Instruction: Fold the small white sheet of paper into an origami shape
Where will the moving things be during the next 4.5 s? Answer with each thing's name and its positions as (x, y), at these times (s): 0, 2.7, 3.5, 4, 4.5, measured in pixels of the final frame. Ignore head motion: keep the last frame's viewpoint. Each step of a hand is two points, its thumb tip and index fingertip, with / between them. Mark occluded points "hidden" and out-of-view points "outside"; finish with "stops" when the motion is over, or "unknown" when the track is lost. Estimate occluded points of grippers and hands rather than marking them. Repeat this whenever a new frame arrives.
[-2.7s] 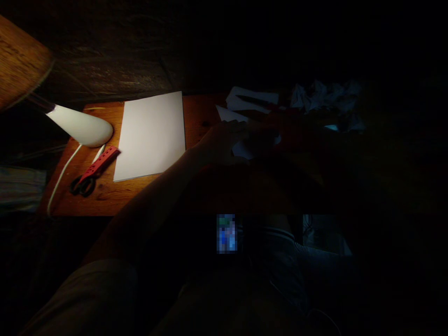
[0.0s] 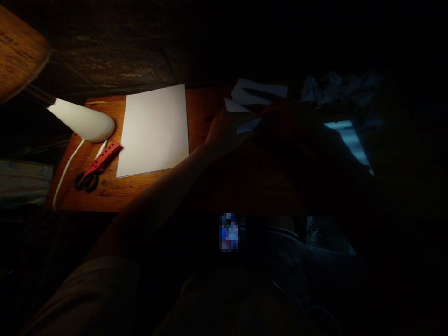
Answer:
left hand: (250, 134)/(256, 121) (243, 135)/(251, 138) (228, 135)/(234, 141) (224, 137)/(231, 143) (224, 135)/(229, 143)
right hand: (261, 129)/(254, 122) (269, 128)/(266, 111) (276, 128)/(269, 105) (280, 130)/(271, 106) unknown

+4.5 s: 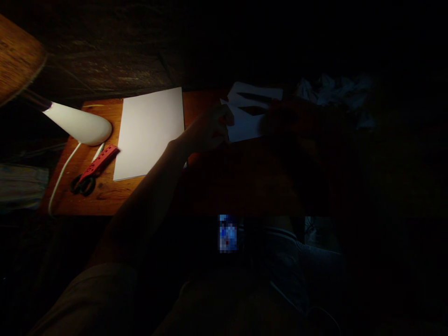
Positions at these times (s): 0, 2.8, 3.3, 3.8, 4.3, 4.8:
small white folded paper sheet: (245, 124) (241, 89) (248, 119) (242, 144) (241, 149) (235, 149)
left hand: (221, 137)/(225, 145) (238, 125)/(230, 114) (232, 122)/(231, 112) (212, 100)/(220, 96) (237, 158)/(244, 122) (239, 152)/(239, 127)

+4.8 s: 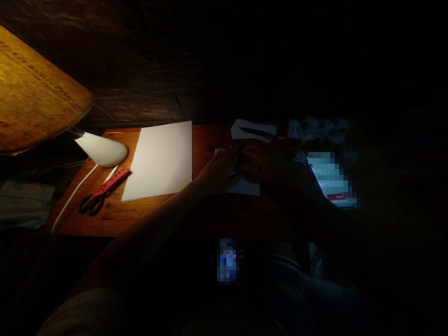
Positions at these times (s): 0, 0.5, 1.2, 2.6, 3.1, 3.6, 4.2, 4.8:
left hand: (240, 176)/(240, 154) (236, 173)/(239, 156) (234, 169)/(235, 151) (233, 168)/(234, 151) (241, 169)/(235, 152) (245, 187)/(244, 161) (243, 170)/(238, 151) (243, 169)/(237, 149)
right hand: (242, 167)/(239, 154) (243, 164)/(240, 157) (242, 162)/(240, 157) (241, 162)/(241, 154) (246, 162)/(245, 143) (249, 166)/(243, 153) stops

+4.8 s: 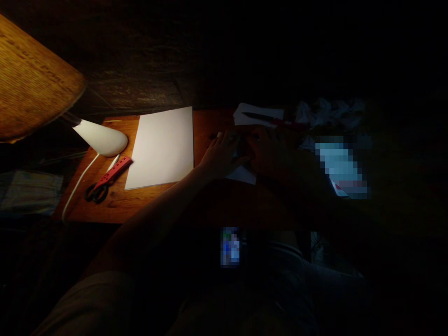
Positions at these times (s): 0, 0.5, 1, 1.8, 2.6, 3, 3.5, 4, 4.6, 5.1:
small white folded paper sheet: (236, 160) (235, 160) (234, 160) (235, 159) (235, 159) (235, 159) (235, 159) (235, 158) (232, 157) (222, 147)
left hand: (246, 158)/(240, 137) (241, 156)/(240, 138) (236, 150)/(232, 137) (234, 151)/(225, 136) (235, 152)/(232, 134) (241, 157)/(242, 141) (241, 157)/(241, 138) (235, 152)/(225, 136) (238, 152)/(239, 135) (227, 151)/(241, 137)
right hand: (245, 152)/(245, 141) (249, 146)/(254, 142) (256, 143)/(259, 141) (253, 147)/(261, 143) (256, 150)/(263, 142) (256, 150)/(262, 137) (247, 153)/(245, 141) (254, 146)/(261, 144) (253, 142)/(259, 137) (287, 128)/(293, 119)

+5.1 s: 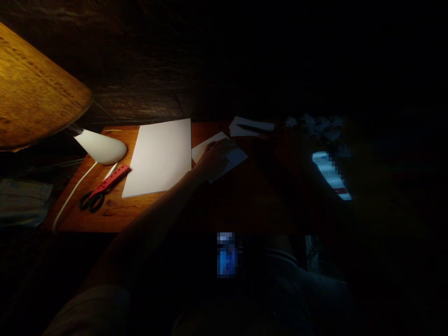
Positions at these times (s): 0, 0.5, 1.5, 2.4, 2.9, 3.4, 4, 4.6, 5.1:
knife with red handle: (269, 133) (269, 133) (270, 133) (264, 156) (264, 153) (262, 154) (251, 156) (243, 156) (243, 155)
left hand: (224, 160)/(237, 146) (232, 161)/(238, 147) (230, 162)/(239, 151) (226, 154)/(233, 155) (224, 149)/(232, 150) (223, 150)/(230, 150) (230, 156)/(223, 139) (231, 156)/(222, 136) (234, 154)/(219, 137)

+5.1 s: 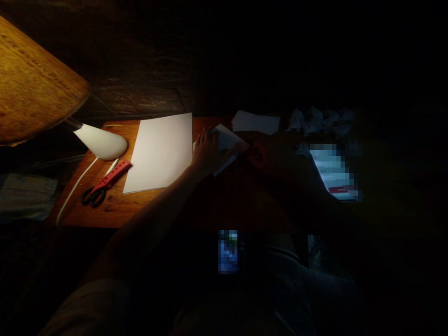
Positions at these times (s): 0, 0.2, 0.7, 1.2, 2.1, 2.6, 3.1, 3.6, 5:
knife with red handle: (246, 151) (246, 151) (247, 152) (259, 153) (253, 150) (253, 148) (260, 146) hidden hidden
left hand: (237, 150)/(221, 132) (237, 153)/(220, 133) (237, 154)/(223, 131) (239, 154)/(223, 131) (238, 153)/(221, 130) (237, 154)/(223, 130) (238, 158)/(224, 133) (238, 171)/(231, 140) (239, 171)/(231, 141)
right hand: (250, 157)/(252, 154) (250, 158)/(254, 156) (250, 157)/(253, 157) (264, 158)/(268, 158) (260, 150)/(258, 150) (260, 145)/(257, 146) (264, 147)/(262, 146) (253, 151)/(252, 150) (257, 147)/(257, 147)

